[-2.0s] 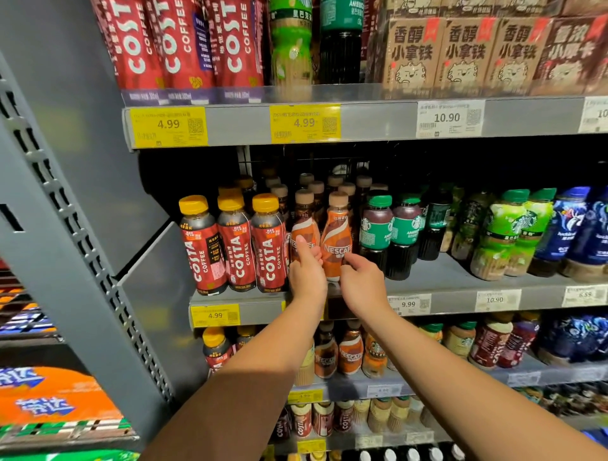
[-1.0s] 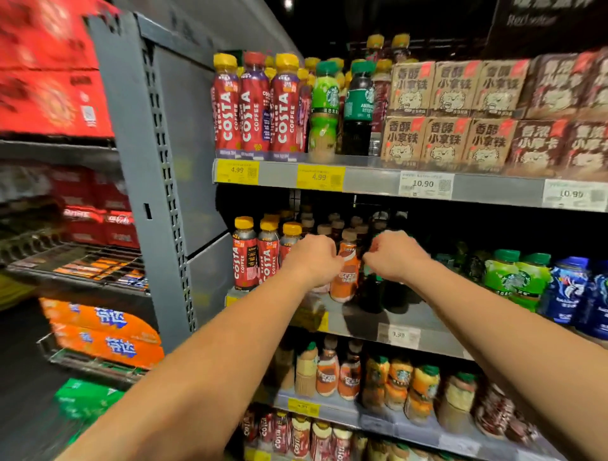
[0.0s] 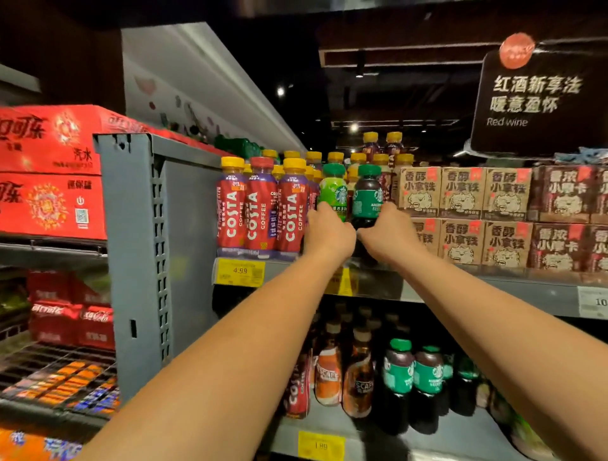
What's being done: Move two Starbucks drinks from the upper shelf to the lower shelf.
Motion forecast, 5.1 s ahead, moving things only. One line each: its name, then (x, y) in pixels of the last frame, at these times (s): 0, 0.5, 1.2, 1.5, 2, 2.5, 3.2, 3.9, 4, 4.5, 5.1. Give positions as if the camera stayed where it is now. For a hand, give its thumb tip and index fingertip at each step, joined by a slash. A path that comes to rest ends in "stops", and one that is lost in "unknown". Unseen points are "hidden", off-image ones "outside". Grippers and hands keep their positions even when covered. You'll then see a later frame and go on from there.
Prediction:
light green Starbucks bottle: (333, 198) (333, 201) (332, 194) (340, 189) (381, 225) (432, 297) (481, 383) (459, 383) (460, 384) (449, 388) (445, 388)
dark Starbucks Americano bottle: (367, 202) (370, 202) (364, 196) (377, 191) (429, 226) (482, 302) (524, 398) (494, 389) (494, 388) (470, 389) (464, 387)
left hand: (344, 221)/(329, 208) (342, 218)/(318, 213) (339, 211)/(320, 206) (351, 203)/(323, 189) (408, 240)/(367, 220) (458, 325)/(437, 300) (500, 410)/(475, 378) (475, 404)/(447, 371) (475, 404)/(450, 372) (462, 412)/(439, 378) (457, 411)/(432, 377)
right hand: (358, 228)/(376, 213) (355, 232)/(376, 223) (351, 227)/(373, 215) (357, 222)/(376, 204) (420, 259)/(435, 236) (479, 347)/(495, 321) (519, 433)/(539, 417) (489, 418)/(503, 402) (490, 416)/(504, 400) (469, 417)/(479, 396) (465, 417)/(462, 393)

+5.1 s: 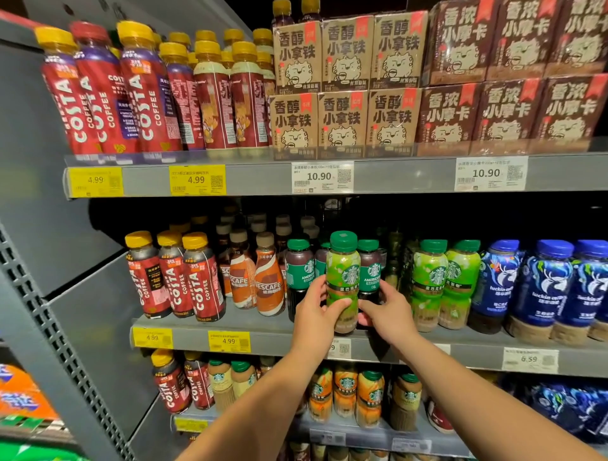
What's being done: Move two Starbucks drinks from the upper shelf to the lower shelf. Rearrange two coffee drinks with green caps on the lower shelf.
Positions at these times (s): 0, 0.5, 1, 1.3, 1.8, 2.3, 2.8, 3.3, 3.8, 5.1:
light green Starbucks bottle: (342, 280) (356, 281) (387, 279) (395, 280) (388, 282) stops
left hand: (346, 298)/(330, 272) (358, 300)/(345, 275) (370, 282)/(358, 265) (351, 272)/(349, 262) (355, 272)/(359, 277) (356, 298)/(349, 289) (334, 375)/(331, 366) outside outside (218, 388)/(215, 374)
right hand: (360, 303)/(363, 284) (369, 315)/(363, 291) (368, 306)/(379, 292) (377, 303)/(392, 301) (372, 312)/(392, 306) (380, 319)/(402, 321) (388, 379)/(397, 385) outside outside (233, 406)/(252, 403)

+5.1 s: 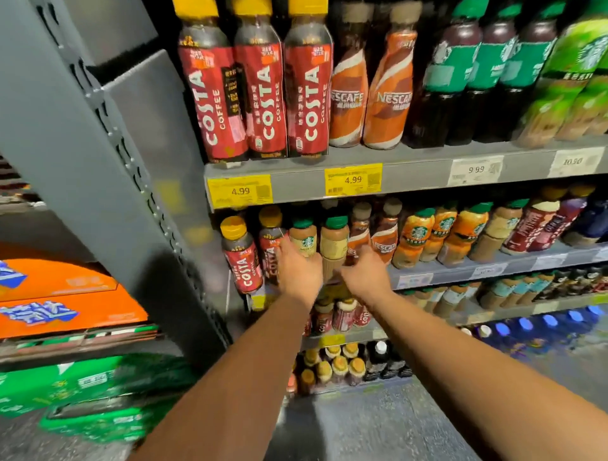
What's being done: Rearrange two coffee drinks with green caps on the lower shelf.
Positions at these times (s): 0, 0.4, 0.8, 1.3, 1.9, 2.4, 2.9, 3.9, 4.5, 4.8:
beige Starbucks bottle with green cap: (303, 242) (304, 239) (304, 238) (315, 243) (407, 252) (469, 263) (475, 264) (482, 243) (519, 244) (517, 251)
beige Starbucks bottle with green cap: (333, 247) (335, 241) (335, 240) (348, 241) (448, 254) (522, 264) (545, 266) (546, 232) (572, 231) (557, 240)
left hand: (317, 249)/(302, 239) (317, 244)/(295, 238) (316, 242)/(293, 238) (325, 247)/(305, 236) (430, 262)/(419, 240) (500, 275)/(485, 253) (503, 271)/(488, 257) (518, 243)/(495, 229) (551, 238)/(539, 226) (568, 233)/(518, 234)
right hand: (335, 265)/(353, 259) (317, 254)/(340, 252) (322, 252)/(343, 250) (331, 251)/(353, 251) (433, 265)/(456, 262) (511, 275)/(529, 272) (533, 276)/(554, 275) (536, 241)/(543, 232) (559, 245)/(563, 231) (551, 251)/(541, 237)

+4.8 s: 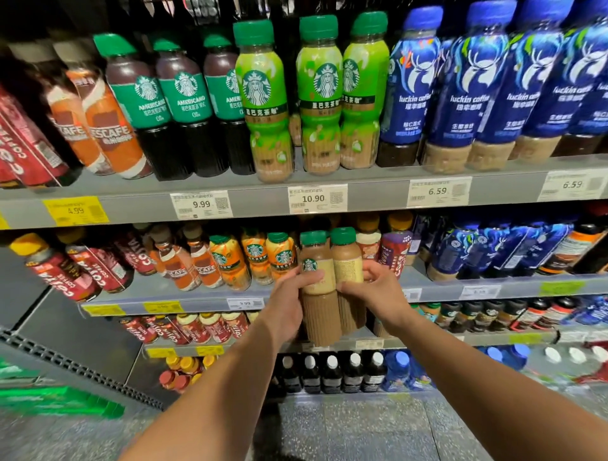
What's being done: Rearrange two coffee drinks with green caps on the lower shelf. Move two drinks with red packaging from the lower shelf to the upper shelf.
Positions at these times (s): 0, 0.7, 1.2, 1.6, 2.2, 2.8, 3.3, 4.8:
beige Starbucks bottle with green cap: (319, 285) (290, 278) (281, 273) (279, 275) (275, 277) (276, 278) (284, 274) (307, 292)
beige Starbucks bottle with green cap: (349, 278) (349, 256) (344, 261) (345, 262) (336, 259) (329, 256) stops
red and cream Costa bottle: (369, 238) (369, 238) (369, 238) (369, 238) (369, 238) (369, 238) (363, 248) (372, 253)
red and purple Costa bottle: (395, 243) (395, 243) (395, 243) (395, 243) (395, 243) (395, 243) hidden (396, 278)
left hand: (329, 274)/(320, 267) (310, 278)/(283, 259) (305, 264)/(271, 244) (302, 271)/(272, 245) (303, 275)/(272, 246) (306, 276)/(277, 250) (312, 270)/(283, 247) (335, 287)/(308, 265)
right hand: (337, 289)/(345, 272) (335, 262)/(352, 248) (324, 261)/(345, 248) (332, 268)/(347, 250) (320, 263)/(341, 250) (317, 262)/(340, 253) (356, 241)/(368, 242) (362, 237)/(395, 246)

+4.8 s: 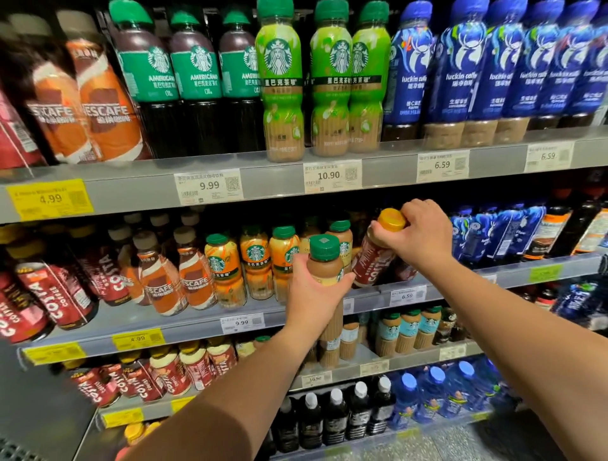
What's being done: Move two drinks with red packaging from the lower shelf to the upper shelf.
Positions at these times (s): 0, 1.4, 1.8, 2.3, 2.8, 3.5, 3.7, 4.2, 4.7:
beige Starbucks bottle with green cap: (326, 281) (379, 227) (378, 234) (378, 230) (379, 237) (366, 244) stops
red and cream Costa bottle: (376, 249) (413, 279) (407, 279) (408, 283) (408, 278) (398, 267) (385, 262) (341, 230) (160, 183)
red and purple Costa bottle: (407, 269) (450, 300) (440, 298) (436, 303) (435, 299) (429, 287) (422, 284) (394, 251) (221, 126)
left hand: (354, 274)/(323, 254) (395, 225)/(369, 222) (388, 233)/(361, 218) (385, 232)/(364, 221) (382, 241)/(360, 223) (371, 241)/(374, 230) (379, 253)/(374, 232) (359, 233)/(334, 198) (173, 170)/(119, 108)
right hand: (371, 225)/(405, 230) (409, 249)/(445, 256) (402, 246)/(433, 253) (401, 249)/(429, 258) (401, 248)/(432, 255) (387, 235)/(424, 240) (378, 223)/(414, 232) (322, 174)/(375, 179) outside

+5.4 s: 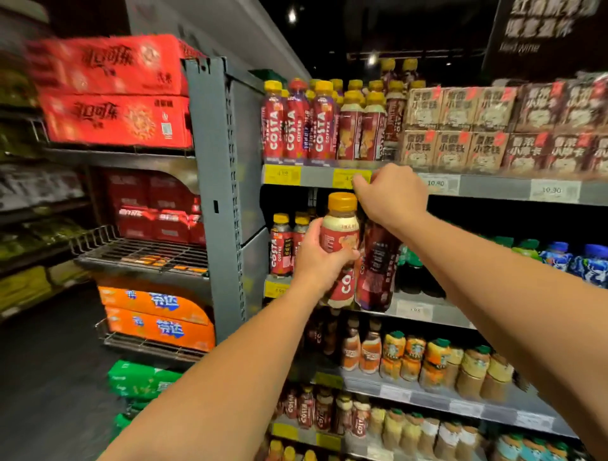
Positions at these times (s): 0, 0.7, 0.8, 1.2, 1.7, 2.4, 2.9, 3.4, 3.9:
red and cream Costa bottle: (340, 250) (352, 128) (352, 115) (342, 105) (334, 113) (329, 114) (332, 114) (357, 111) (380, 117)
red and purple Costa bottle: (378, 261) (389, 135) (387, 122) (374, 115) (361, 131) (357, 129) (352, 125) (352, 122) (351, 118)
left hand: (357, 252)/(341, 225) (371, 124)/(350, 99) (371, 110)/(346, 89) (360, 96)/(334, 84) (350, 105)/(328, 94) (347, 105)/(320, 94) (348, 106)/(324, 94) (367, 97)/(360, 98) (347, 112)/(349, 122)
right hand: (360, 171)/(378, 198) (376, 21)/(389, 55) (374, 7)/(384, 44) (368, 17)/(374, 52) (356, 55)/(363, 69) (360, 150)/(356, 140) (347, 154)/(359, 142) (349, 129)/(356, 115) (367, 129)/(379, 121)

